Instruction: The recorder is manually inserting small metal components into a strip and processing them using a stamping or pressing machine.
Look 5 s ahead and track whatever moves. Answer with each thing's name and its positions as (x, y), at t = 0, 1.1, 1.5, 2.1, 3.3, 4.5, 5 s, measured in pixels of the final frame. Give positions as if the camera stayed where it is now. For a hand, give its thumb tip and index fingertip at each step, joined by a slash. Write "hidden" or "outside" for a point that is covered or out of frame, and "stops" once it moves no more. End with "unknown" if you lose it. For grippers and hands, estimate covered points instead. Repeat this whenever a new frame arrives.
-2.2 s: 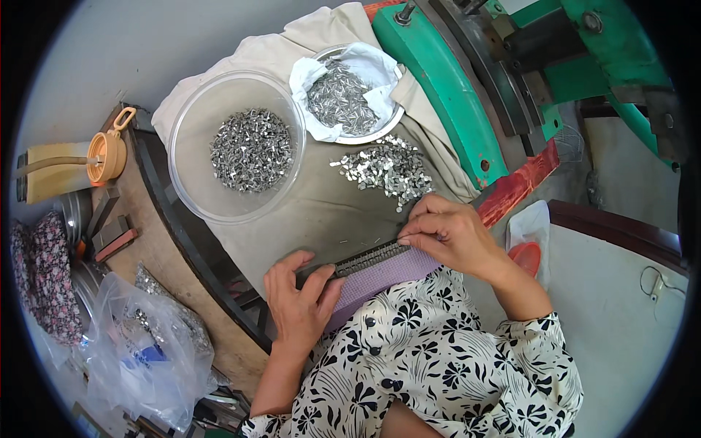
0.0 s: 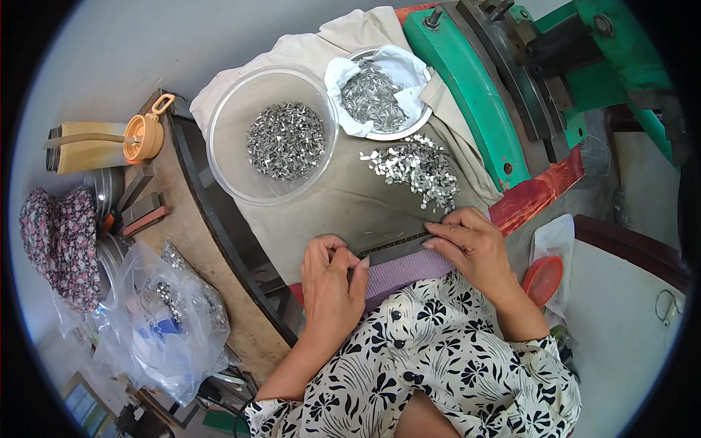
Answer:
dark slotted metal strip: (394, 244) (537, 186) (559, 159) (539, 130) (535, 107) (519, 111) (531, 93)
left hand: (362, 265)/(351, 266) (498, 177)/(514, 154) (538, 132)/(548, 122) (525, 158)/(547, 134) (526, 150)/(550, 127) (509, 147)/(503, 72) (493, 115)/(469, 49)
right hand: (429, 250)/(429, 225) (545, 210)/(561, 194) (564, 191)/(574, 180) (539, 159)/(550, 145) (560, 121)/(553, 114) unknown

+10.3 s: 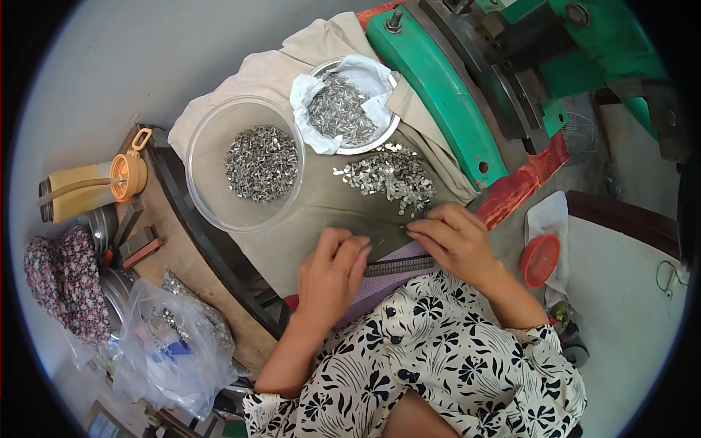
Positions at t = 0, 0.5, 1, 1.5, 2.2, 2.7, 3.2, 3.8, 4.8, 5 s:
left hand: (365, 251)/(363, 242) (365, 197)/(358, 196) (345, 242)/(336, 242) (344, 253)/(340, 247) (360, 176)/(353, 181) (348, 200)/(349, 190) (346, 245)/(342, 235) (346, 246)/(338, 238) (365, 280)/(363, 274) (368, 283)/(367, 273)
right hand: (414, 235)/(415, 226) (410, 240)/(413, 235) (395, 251)/(393, 242) (378, 254)/(379, 247) (391, 227)/(391, 219) (385, 197)/(379, 188) (390, 251)/(385, 244) (369, 203)/(369, 196) (392, 277)/(390, 269) (399, 268)/(395, 258)

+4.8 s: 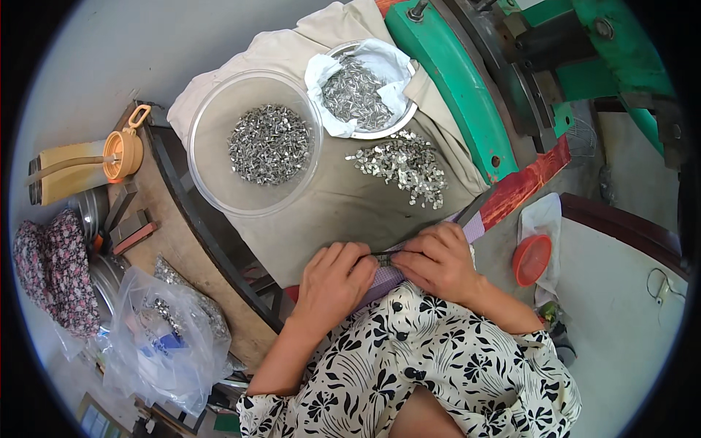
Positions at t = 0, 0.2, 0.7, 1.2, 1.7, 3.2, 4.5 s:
dark slotted metal strip: (392, 258) (393, 257) (400, 254) (402, 253) (399, 253) (400, 254) (410, 251)
left hand: (370, 271)/(369, 264) (373, 274)/(373, 263) (381, 269)/(378, 253) (374, 210)/(374, 198) (375, 216)/(369, 214) (350, 226)/(347, 219) (379, 267)/(374, 260)
right hand: (397, 268)/(396, 260) (405, 259)/(403, 249) (412, 229)/(413, 220) (412, 229)/(414, 221) (415, 261)/(412, 253) (382, 226)/(386, 217) (413, 202)/(413, 194)

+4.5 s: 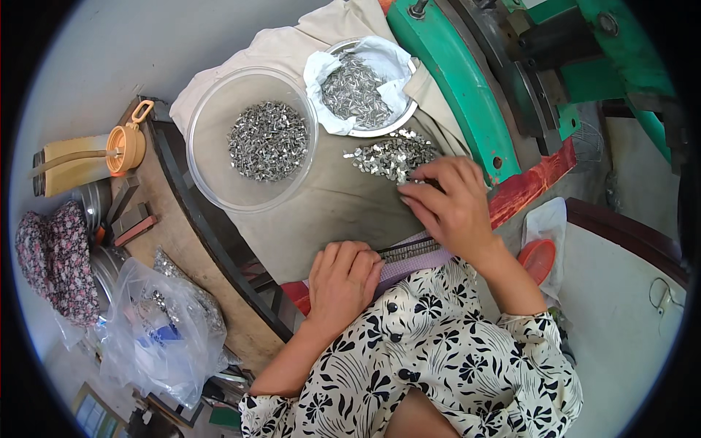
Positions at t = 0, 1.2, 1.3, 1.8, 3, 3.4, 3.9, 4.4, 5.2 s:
left hand: (377, 266)/(372, 260) (395, 263)/(394, 255) (398, 265)/(395, 252) (380, 269)/(376, 255) (386, 196)/(384, 188) (383, 265)/(384, 253) (383, 268)/(386, 254) (385, 266)/(384, 253) (404, 260)/(404, 249)
right hand: (412, 201)/(412, 194) (423, 211)/(419, 201) (411, 212)/(409, 202) (396, 221)/(402, 212) (408, 207)/(411, 200) (408, 207)/(409, 197) (418, 260)/(414, 250) (419, 245)/(415, 234) (421, 233)/(427, 225)

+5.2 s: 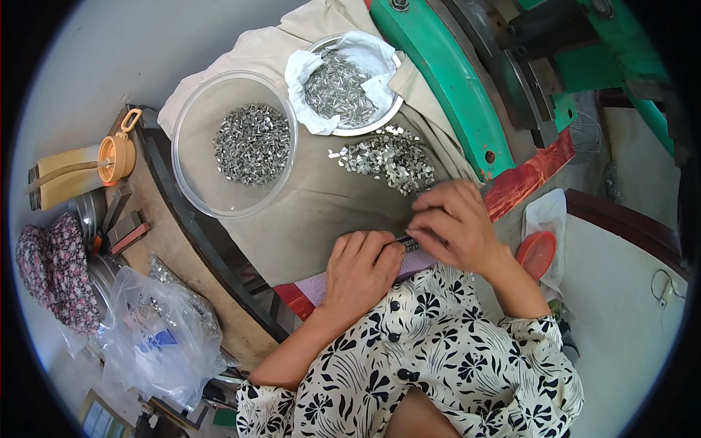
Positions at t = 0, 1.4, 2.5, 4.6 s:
dark slotted metal strip: (399, 247) (387, 253) (384, 253) (396, 250)
left hand: (397, 259)/(397, 249) (353, 212)/(350, 199) (360, 208)/(357, 202) (376, 266)/(376, 256)
right hand: (413, 232)/(419, 224) (398, 213)/(398, 204) (419, 254)/(420, 245) (422, 254)/(419, 245)

